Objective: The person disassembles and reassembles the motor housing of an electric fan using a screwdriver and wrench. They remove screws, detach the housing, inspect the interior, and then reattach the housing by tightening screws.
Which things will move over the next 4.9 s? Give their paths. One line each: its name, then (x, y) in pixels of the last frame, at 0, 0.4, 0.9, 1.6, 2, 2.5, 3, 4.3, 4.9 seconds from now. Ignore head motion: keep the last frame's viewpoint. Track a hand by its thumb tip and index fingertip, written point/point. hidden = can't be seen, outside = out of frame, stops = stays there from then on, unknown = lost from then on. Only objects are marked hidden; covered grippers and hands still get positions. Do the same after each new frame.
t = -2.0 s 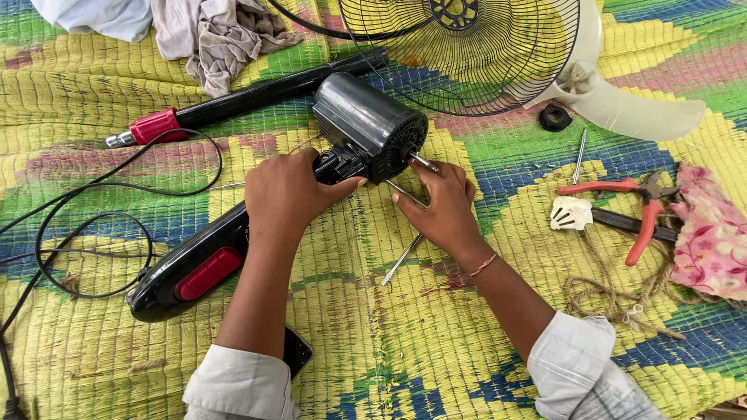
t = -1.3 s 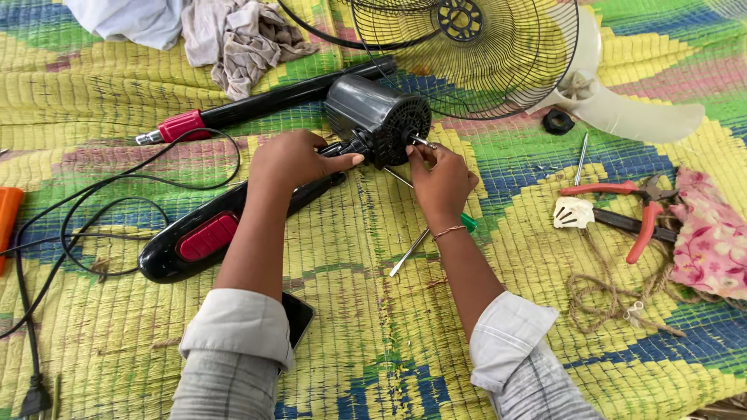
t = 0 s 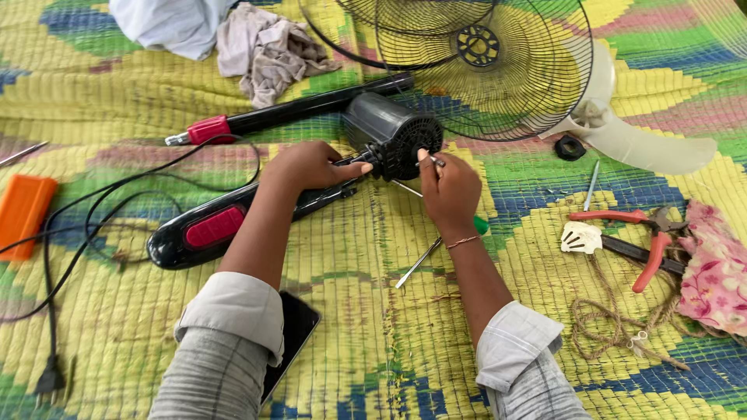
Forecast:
black fan body with motor housing and red controls: (303, 196) (293, 239) (299, 237) (300, 241) (292, 242) (288, 240) (289, 242) (293, 237) (294, 238)
green-handled screwdriver: (476, 223) (476, 223) (476, 223) (476, 223) (511, 196) (460, 234) (440, 230) (447, 223) (444, 220)
left hand: (369, 173)/(334, 171) (366, 208)/(339, 203) (377, 226)/(343, 217) (367, 247)/(353, 200) (389, 263)/(389, 164) (433, 259)/(430, 195) (431, 264)/(426, 199) (427, 239)/(419, 220) (426, 239)/(423, 214)
right hand: (419, 150)/(427, 169) (432, 149)/(466, 171) (449, 183)/(458, 184) (473, 229)/(480, 208) (533, 193)/(545, 174) (505, 235)/(521, 202) (460, 247)/(469, 212) (418, 242)/(447, 182) (438, 236)/(449, 146)

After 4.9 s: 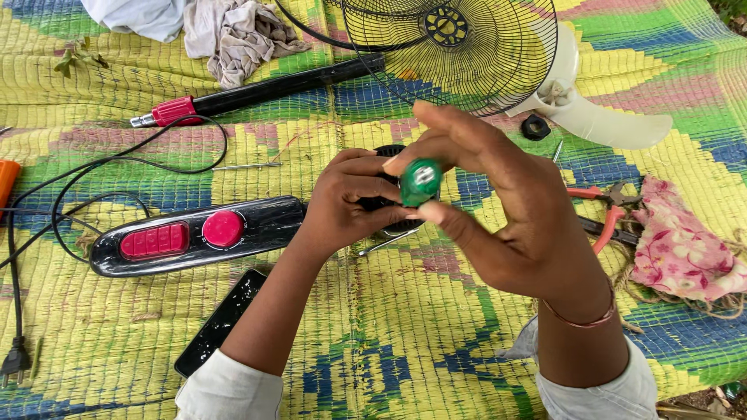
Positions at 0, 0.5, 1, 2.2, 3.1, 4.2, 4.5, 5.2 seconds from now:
green-handled screwdriver: (418, 184) (397, 180) (440, 178) (451, 194) (464, 192) (480, 191) (504, 216) (504, 216)
flat-tip metal screwdriver shaft: (389, 241) (389, 241) (389, 241) (389, 241) (389, 241) (389, 241) (408, 236) (461, 221)
left hand: (411, 220)/(407, 195) (410, 219)/(397, 191) (407, 213)/(396, 193) (356, 177)/(345, 108) (410, 235)/(392, 132) (409, 232)/(392, 140) (413, 231)/(395, 139) (408, 237)/(394, 141)
right hand: (417, 210)/(428, 117) (369, 223)/(399, 171) (385, 210)/(394, 185) (407, 241)/(408, 152) (435, 214)/(433, 158) (450, 200)/(464, 184) (419, 246)/(421, 227) (418, 241)/(412, 237)

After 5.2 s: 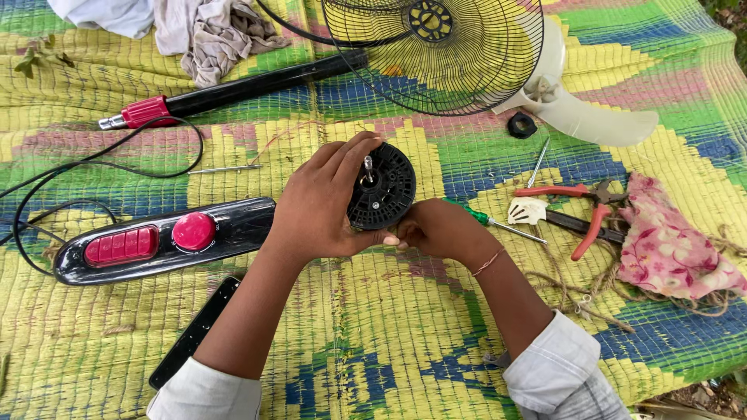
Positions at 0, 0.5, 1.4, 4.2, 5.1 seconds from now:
black fan body with motor housing and red controls: (249, 224) (248, 222) (251, 223) (370, 186) (290, 223)
flat-tip metal screwdriver shaft: (449, 215) (482, 203) (439, 225) (438, 206) (476, 226)
left hand: (392, 236)/(375, 137) (395, 234)/(374, 135) (400, 234)/(377, 136) (397, 220)/(384, 150) (413, 217)/(390, 157)
right hand: (405, 237)/(399, 233) (521, 206)/(523, 203) (442, 242)/(430, 228) (434, 226)/(426, 205) (459, 233)/(451, 219)

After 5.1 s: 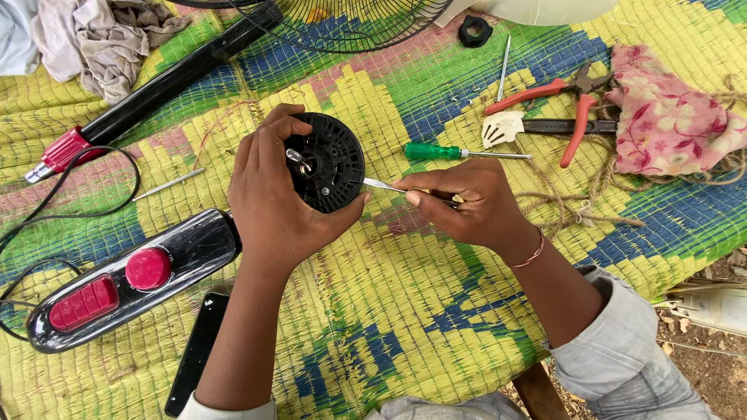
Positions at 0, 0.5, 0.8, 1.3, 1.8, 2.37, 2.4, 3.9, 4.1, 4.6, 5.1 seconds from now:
black fan body with motor housing and red controls: (208, 241) (205, 243) (201, 245) (200, 247) (199, 248) (196, 249) (196, 250) (206, 259) stops
flat-tip metal screwdriver shaft: (409, 191) (408, 195) (407, 194) (403, 189) (401, 184) hidden hidden (390, 168) (386, 162) (379, 156) (389, 165)
left hand: (356, 190)/(301, 132) (354, 194)/(303, 135) (353, 192)/(304, 137) (354, 190)/(303, 141) (351, 190)/(304, 143) (354, 199)/(303, 132) (355, 199)/(300, 129) (361, 222)/(321, 156) (363, 220)/(324, 165) (366, 226)/(327, 169) (367, 226)/(327, 168)
right hand: (412, 192)/(399, 179) (413, 194)/(401, 183) (412, 195)/(400, 183) (402, 193)/(393, 186) (393, 187)/(382, 178) (353, 178)/(351, 156) (347, 178)/(345, 156) (392, 167)/(387, 157) (393, 159)/(392, 151) (381, 154)/(377, 151) (395, 160)/(390, 157)

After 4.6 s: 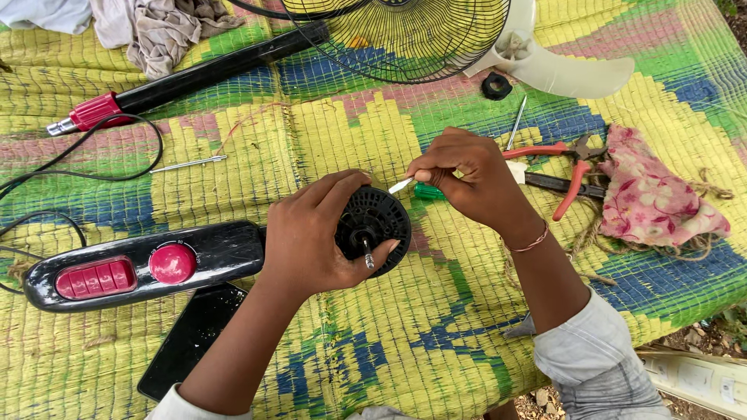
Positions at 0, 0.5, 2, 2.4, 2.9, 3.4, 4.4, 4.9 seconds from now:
flat-tip metal screwdriver shaft: (413, 178) (423, 188) (424, 183) (419, 188) (418, 189) (403, 190) (452, 165) (396, 217)
left hand: (394, 240)/(367, 181) (394, 240)/(366, 181) (396, 236)/(328, 133) (395, 239)/(336, 139) (393, 240)/(360, 176) (393, 244)/(342, 152) (396, 240)/(364, 181) (394, 246)/(366, 183)
right hand: (415, 176)/(412, 173) (429, 184)/(426, 181) (424, 180)/(421, 176) (425, 184)/(421, 182) (438, 181)/(422, 183) (430, 174)/(408, 188) (467, 182)/(461, 156) (394, 223)/(390, 203)

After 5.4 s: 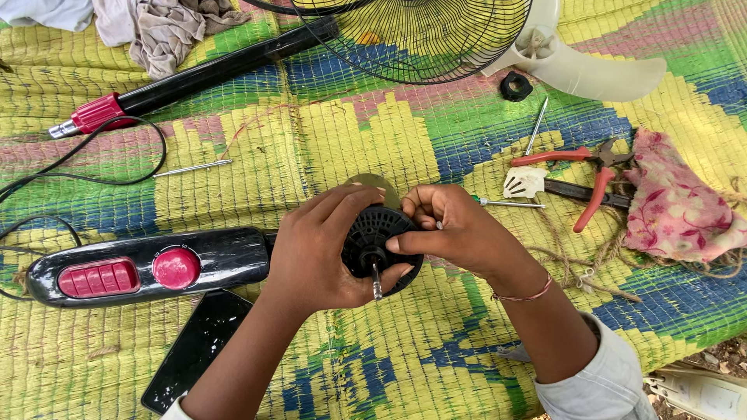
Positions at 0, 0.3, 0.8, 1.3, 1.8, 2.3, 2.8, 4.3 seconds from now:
black fan body with motor housing and red controls: (240, 257) (241, 252) (243, 252) (245, 246) (241, 245) (248, 244) (250, 243) (240, 246)
flat-tip metal screwdriver shaft: (438, 225) (439, 229) (432, 240) (456, 228) (448, 220) (445, 228) (446, 235) (430, 221)
right hand: (394, 247)/(411, 224) (395, 252)/(416, 228) (405, 250)/(412, 221) (460, 226)/(450, 210) (449, 231)/(443, 221) (447, 231)/(445, 233) (445, 236)/(436, 229) (443, 225)/(459, 219)

